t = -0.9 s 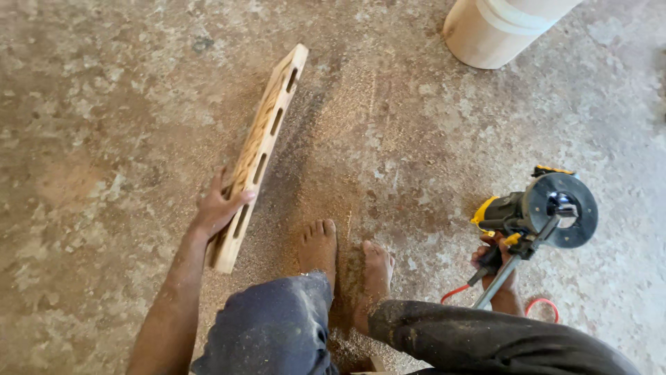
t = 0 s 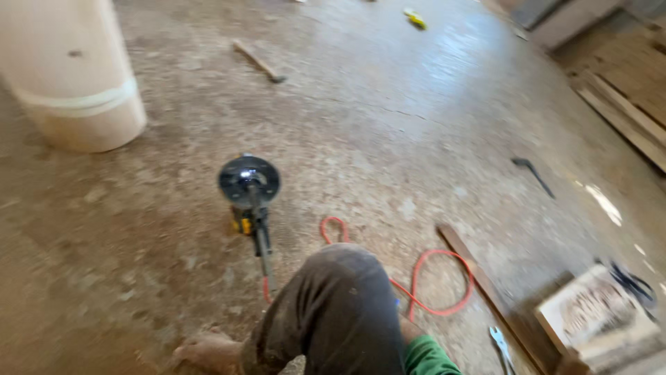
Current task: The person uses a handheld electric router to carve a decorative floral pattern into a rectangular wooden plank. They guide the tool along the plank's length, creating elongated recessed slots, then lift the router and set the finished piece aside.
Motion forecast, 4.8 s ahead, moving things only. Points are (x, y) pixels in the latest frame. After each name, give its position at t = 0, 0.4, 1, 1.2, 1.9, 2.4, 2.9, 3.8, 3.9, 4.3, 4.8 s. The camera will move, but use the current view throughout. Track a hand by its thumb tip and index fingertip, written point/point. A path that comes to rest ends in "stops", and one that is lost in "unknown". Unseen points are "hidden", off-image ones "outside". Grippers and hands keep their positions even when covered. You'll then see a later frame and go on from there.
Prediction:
blue pen: hidden (398, 322) (398, 322) (398, 322) (398, 322) (422, 341) outside outside stops
floral carved wooden plank: (583, 307) (583, 307) (583, 307) (583, 307) (583, 307) (583, 307) (583, 307) (583, 307) (596, 305) (546, 283) (478, 276)
left hand: (230, 313)/(227, 306) (319, 289)/(321, 289) (307, 304)/(311, 312) (308, 311)/(311, 314) (312, 307)/(317, 312) (310, 307)/(317, 315) (309, 305)/(313, 318) (306, 307)/(314, 314) (306, 307)/(315, 313) (312, 303)/(319, 315) (316, 302)/(321, 308)
right hand: (328, 268)/(325, 265) outside (565, 357)/(600, 366) (488, 312)/(501, 300) (405, 351)/(410, 337) (402, 360)/(405, 364) outside (564, 349)/(546, 351) (564, 345)/(552, 343) (480, 324)/(476, 321) (410, 339)/(403, 336)

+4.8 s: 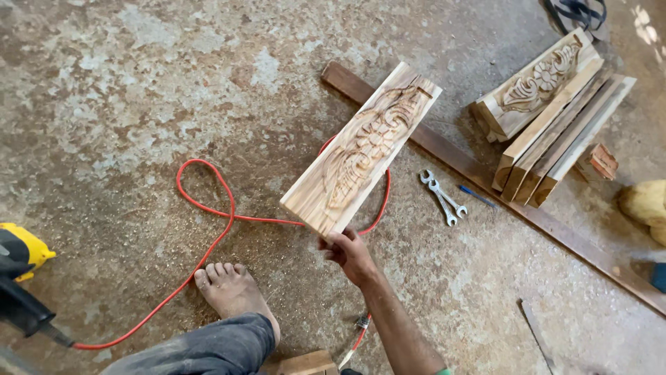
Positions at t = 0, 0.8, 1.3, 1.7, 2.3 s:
floral carved wooden plank: (362, 149) (242, 196) hidden outside outside
left hand: (199, 275)/(207, 279) (128, 303)/(130, 281) outside outside (29, 350)/outside
right hand: (330, 233)/(326, 228) (316, 239)/(312, 206) outside outside outside

